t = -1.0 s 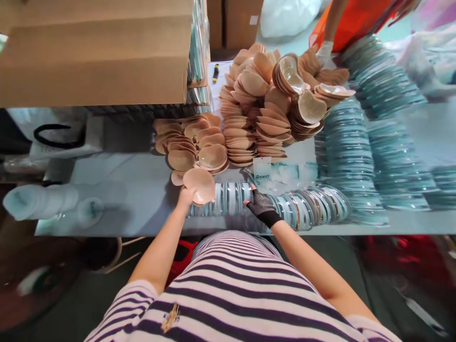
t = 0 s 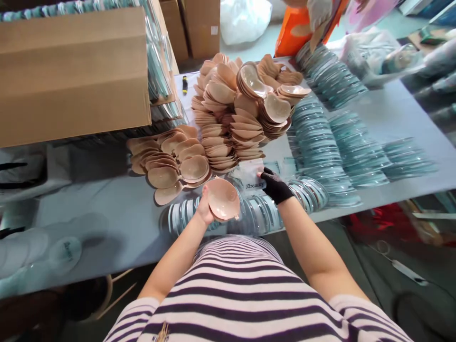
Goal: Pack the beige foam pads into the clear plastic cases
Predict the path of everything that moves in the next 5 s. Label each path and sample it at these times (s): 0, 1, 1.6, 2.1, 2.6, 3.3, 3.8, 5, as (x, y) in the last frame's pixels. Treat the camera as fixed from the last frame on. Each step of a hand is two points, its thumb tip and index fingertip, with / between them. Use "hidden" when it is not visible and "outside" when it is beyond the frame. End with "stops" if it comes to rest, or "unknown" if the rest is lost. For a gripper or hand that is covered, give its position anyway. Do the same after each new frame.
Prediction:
beige foam pad pair: (223, 199) (235, 212) (229, 203) (226, 205) (277, 234) (277, 228) (274, 218) hidden
small white printed sachet: (251, 175) (238, 199) (252, 187) (225, 201) (275, 234) hidden hidden hidden
clear plastic case: hidden hidden hidden hidden (261, 211) (269, 209) (273, 213) (276, 211)
left hand: (208, 183)/(222, 186) (232, 217)/(237, 205) (230, 199)/(226, 190) (228, 204)/(223, 194) (262, 230)/(262, 219) (268, 229)/(270, 222) (267, 224)/(268, 218) (278, 226)/(275, 217)
right hand: (258, 171)/(255, 169) (243, 192)/(240, 202) (253, 182)/(249, 183) (234, 210)/(240, 189) (285, 245)/(284, 239) (280, 241)/(282, 234) (279, 231)/(279, 227) (273, 224)/(270, 225)

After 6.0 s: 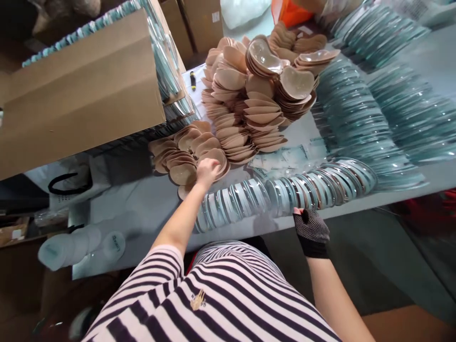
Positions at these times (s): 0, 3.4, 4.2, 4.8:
beige foam pad pair: (214, 161) (278, 223) (250, 202) (245, 205)
left hand: (222, 168)/(221, 168) (290, 214)/(289, 216) (256, 200)/(251, 196) (249, 201)/(244, 198)
right hand: (293, 207)/(294, 212) (303, 211)/(298, 207) (277, 166)/(274, 159) (272, 165)/(271, 164)

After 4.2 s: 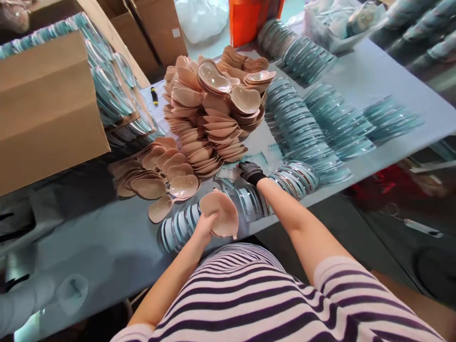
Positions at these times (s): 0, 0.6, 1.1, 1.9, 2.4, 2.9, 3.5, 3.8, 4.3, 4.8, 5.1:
beige foam pad pair: (219, 213) (214, 216) (214, 225) (225, 225) (224, 223) (231, 213) (281, 227) (282, 232) (261, 233) (274, 235) (264, 231)
small white printed sachet: (232, 173) (229, 175) (231, 173) (222, 229) (222, 233) (233, 221) hidden hidden hidden hidden hidden
left hand: (221, 212)/(218, 207) (215, 214)/(211, 211) (214, 223)/(209, 219) (205, 209)/(224, 206) (222, 219)/(226, 214) (232, 213)/(227, 204) (253, 213)/(260, 211) (253, 219)/(255, 210) (246, 217)/(251, 211) stops
right hand: (241, 174)/(238, 168) (237, 173)/(238, 171) (239, 162)/(238, 162) (226, 211)/(225, 208) (225, 231)/(228, 229) (236, 222)/(233, 212) (293, 240)/(292, 227) (291, 245)/(293, 233) (267, 248)/(270, 235) (277, 245)/(282, 235) (268, 244)/(273, 232)

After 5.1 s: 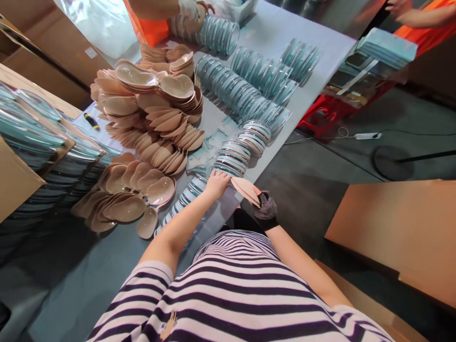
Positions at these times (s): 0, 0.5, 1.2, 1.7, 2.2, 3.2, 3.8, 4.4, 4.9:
beige foam pad pair: (246, 191) (243, 182) (235, 180) (230, 181) hidden hidden hidden hidden hidden
beige foam pad pair: (161, 191) (161, 191) (161, 191) (161, 191) (161, 191) (161, 191) (161, 191) (121, 205) outside
left hand: (226, 185)/(228, 183) (225, 186)/(229, 180) (233, 186)/(222, 165) (233, 185)/(222, 166) (233, 187)/(226, 165) (207, 186)/(202, 173) (157, 207)/(157, 202) (107, 209)/(119, 205) outside
right hand: (252, 199)/(253, 188) (251, 188)/(250, 177) (244, 186)/(243, 181) (237, 181)/(237, 178) unknown

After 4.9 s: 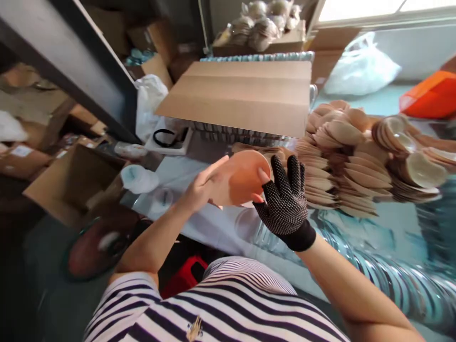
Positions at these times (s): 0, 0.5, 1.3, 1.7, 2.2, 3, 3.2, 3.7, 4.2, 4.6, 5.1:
beige foam pad pair: (239, 179) (131, 230) (257, 208) (269, 241) (304, 297) (299, 278) (276, 265) (317, 259) (312, 260) (298, 247) (326, 249)
small white printed sachet: hidden hidden hidden hidden hidden hidden hidden hidden hidden (334, 221) (356, 238)
left hand: (220, 173)/(224, 158) (133, 205)/(148, 191) (248, 211)/(247, 206) (289, 231)/(287, 234) unknown
right hand: (253, 191)/(255, 165) (199, 282)/(165, 222) (251, 232)/(251, 231) (297, 222)/(285, 227) (294, 272)/(297, 270) (336, 287)/(336, 290) (301, 274)/(296, 270) (351, 247)/(344, 239) (337, 232)/(334, 224) (347, 225)/(346, 223) (367, 239)/(361, 239)

